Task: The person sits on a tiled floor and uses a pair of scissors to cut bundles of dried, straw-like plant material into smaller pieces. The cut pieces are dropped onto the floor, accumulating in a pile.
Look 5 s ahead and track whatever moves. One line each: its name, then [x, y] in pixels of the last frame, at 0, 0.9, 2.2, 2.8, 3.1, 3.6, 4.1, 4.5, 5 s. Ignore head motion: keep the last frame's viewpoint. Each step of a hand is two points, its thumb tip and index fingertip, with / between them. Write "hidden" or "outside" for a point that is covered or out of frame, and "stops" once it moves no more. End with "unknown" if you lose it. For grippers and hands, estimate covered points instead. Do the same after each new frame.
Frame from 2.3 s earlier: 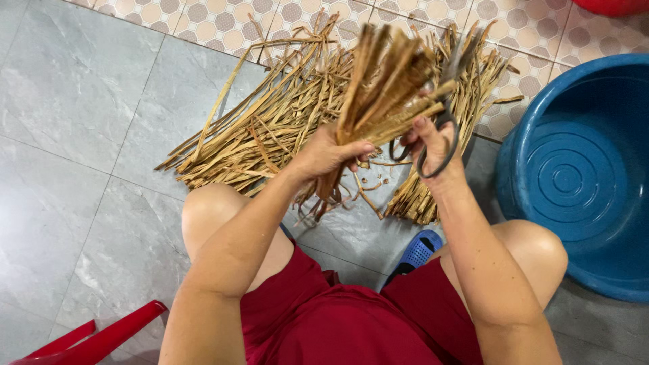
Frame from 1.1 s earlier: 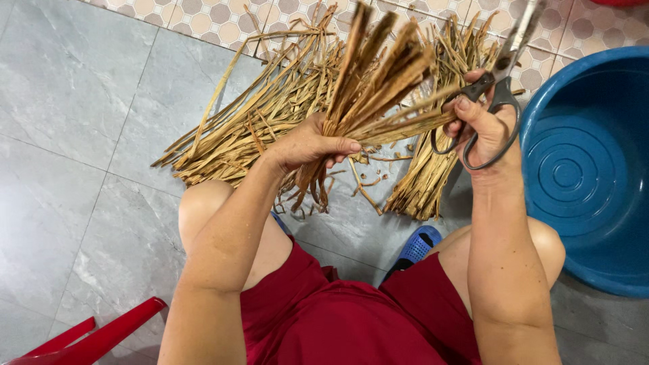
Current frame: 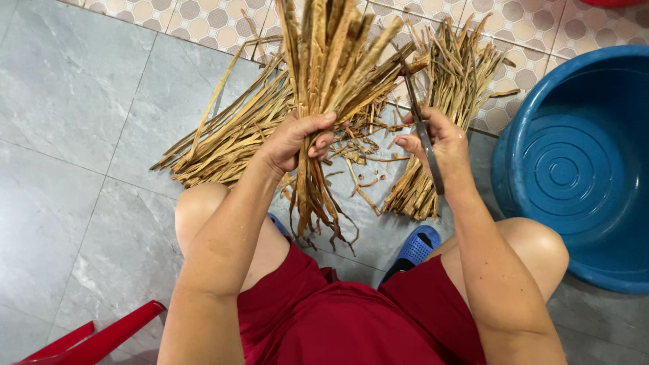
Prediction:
metal scissors with dark handles: [420, 122] [428, 99] [417, 170] [415, 133] [376, 144] [360, 180] [424, 140] [430, 111] [428, 117]
bundle of dried straw stalks: [316, 101] [384, 120] [341, 111] [322, 89] [351, 98] [322, 95] [286, 68] [322, 86] [345, 99]
left hand: [331, 116]/[334, 124] [383, 166]/[379, 148] [320, 41]/[330, 38] [322, 45]/[323, 62] [363, 70]/[362, 81] [325, 35]/[337, 41] [298, 48]/[303, 63] [333, 89]/[338, 96] [353, 113]/[359, 111]
right hand: [395, 140]/[408, 120] [408, 132]/[397, 92] [409, 167]/[392, 162] [385, 153]/[402, 128] [350, 160]/[364, 132] [339, 197]/[344, 161] [417, 165]/[428, 130] [406, 138]/[419, 98] [405, 138]/[417, 105]

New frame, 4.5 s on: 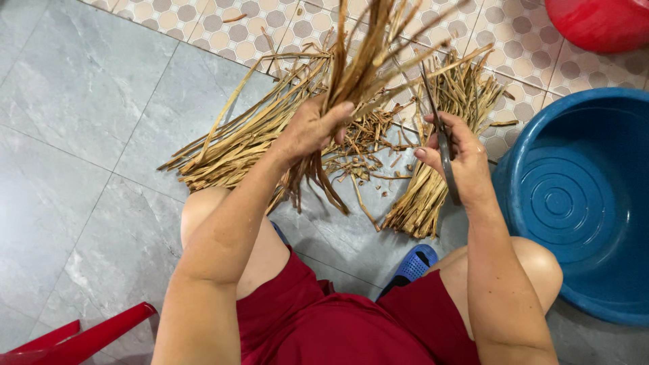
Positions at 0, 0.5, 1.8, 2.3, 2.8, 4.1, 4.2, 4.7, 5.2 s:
metal scissors with dark handles: [439, 132] [437, 137] [428, 147] [430, 151] [436, 139] [430, 142] [429, 142] [427, 144] [437, 136]
bundle of dried straw stalks: [340, 101] [360, 115] [370, 123] [369, 123] [368, 125] [368, 131] [367, 129] [362, 134] [353, 134]
left hand: [350, 105]/[352, 112] [367, 128]/[371, 128] [357, 146]/[369, 106] [361, 142]/[368, 109] [366, 142]/[373, 109] [362, 149]/[377, 114] [360, 147]/[372, 115] [360, 149]/[373, 116] [362, 143]/[364, 125]
right hand: [415, 156]/[429, 119] [414, 155]/[426, 125] [409, 164]/[417, 144] [412, 168]/[417, 147] [414, 162]/[422, 144] [412, 164]/[425, 146] [410, 166]/[423, 148] [407, 167]/[416, 147] [417, 155]/[421, 146]

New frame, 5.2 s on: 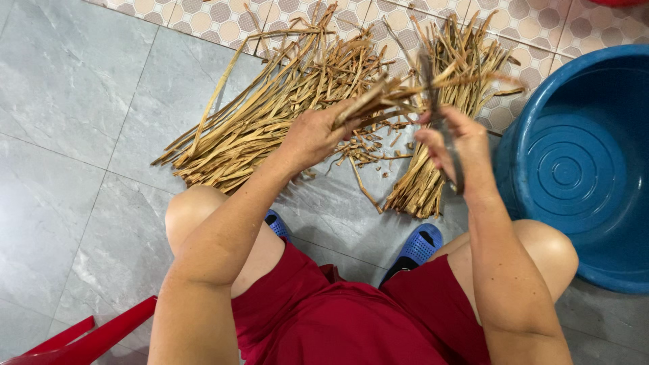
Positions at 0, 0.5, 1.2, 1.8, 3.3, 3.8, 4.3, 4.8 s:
metal scissors with dark handles: [437, 114] [449, 118] [431, 118] [402, 122] [416, 125] [411, 120] [409, 118] [405, 121]
bundle of dried straw stalks: [347, 116] [331, 111] [320, 113] [333, 119] [317, 115] [314, 114] [312, 117] [318, 120]
left hand: [356, 125]/[358, 105] [347, 112]/[348, 106] [334, 114]/[335, 119] [341, 133]/[349, 109] [336, 109]/[338, 116] [330, 112]/[333, 123] [332, 125]/[330, 132] [333, 126]/[332, 138]
right hand: [416, 136]/[420, 125] [427, 140]/[436, 119] [411, 144]/[418, 124] [389, 145]/[390, 136] [397, 149]/[405, 128] [392, 146]/[398, 130] [397, 135]/[395, 129] [388, 139]/[393, 131]

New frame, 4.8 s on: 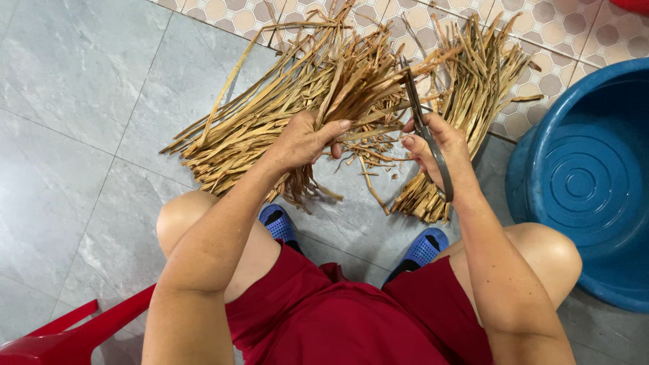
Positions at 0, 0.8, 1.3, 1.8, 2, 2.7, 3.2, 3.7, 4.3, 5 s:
metal scissors with dark handles: [419, 122] [441, 113] [438, 113] [418, 122] [419, 120] [417, 126] [422, 116] [374, 155] [385, 138] [436, 117]
bundle of dried straw stalks: [330, 117] [327, 118] [312, 108] [319, 116] [318, 114] [304, 104] [304, 106] [307, 95] [326, 97] [401, 115]
left hand: [345, 123]/[343, 136] [343, 125]/[342, 134] [326, 105]/[335, 118] [336, 114]/[346, 124] [335, 111]/[346, 121] [328, 102]/[331, 104] [331, 113]/[327, 115] [331, 95]/[334, 91] [347, 98]/[346, 98] [421, 80]/[416, 66]
right hand: [400, 139]/[406, 132] [433, 125]/[425, 123] [424, 129]/[421, 126] [406, 137]/[404, 131] [404, 135]/[404, 133] [405, 139]/[402, 134] [407, 132]/[406, 131] [365, 166]/[362, 163] [364, 151]/[370, 144] [406, 102]/[414, 81]

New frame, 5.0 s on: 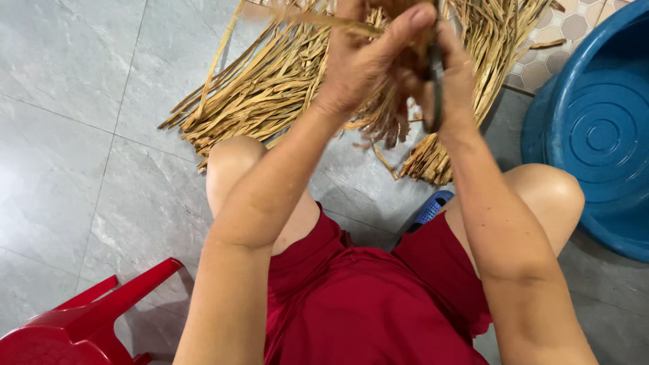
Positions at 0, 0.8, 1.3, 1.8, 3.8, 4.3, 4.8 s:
metal scissors with dark handles: [435, 66] [625, 55] outside outside hidden hidden [587, 97]
bundle of dried straw stalks: [396, 66] [468, 85] [472, 83] [477, 78] hidden hidden hidden
left hand: [416, 20]/[411, 5] [476, 94]/[480, 87] [460, 127]/[443, 106] [469, 142]/[444, 101] [293, 121]/[267, 86] [304, 128]/[299, 117] [290, 149]/[283, 120]
right hand: [401, 50]/[410, 25] outside outside outside unknown

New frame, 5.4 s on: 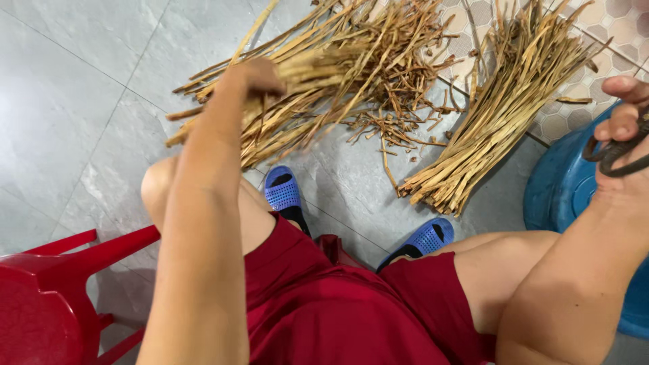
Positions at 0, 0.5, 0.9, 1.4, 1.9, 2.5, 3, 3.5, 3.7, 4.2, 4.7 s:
metal scissors with dark handles: [624, 147] [634, 125] [621, 102] [472, 98] [460, 84] [448, 91] [610, 65] outside [604, 86] [515, 84] [523, 72]
bundle of dried straw stalks: [284, 73] [231, 17] [252, 53] [358, 80] [384, 82] [426, 82] [587, 54] [612, 78] [558, 92] [476, 98] [463, 94]
left hand: [283, 95]/[276, 93] [243, 35]/[242, 20] [264, 13]/[260, 9] [366, 54]/[358, 50] [400, 78]/[392, 65] [340, 80]/[321, 53] [317, 96]/[294, 71] [392, 80]/[386, 70] [464, 70]/[466, 72] [476, 144]/[477, 108] [469, 135]/[474, 116]
right hand: outside/[625, 101] outside/[644, 81] [597, 86]/[601, 79] [481, 74]/[466, 80] [418, 100]/[445, 83] [419, 105]/[424, 99] [585, 66]/[571, 47] [637, 70]/[620, 38] [583, 62]/[569, 47] [480, 84]/[506, 63] [500, 66]/[504, 63]

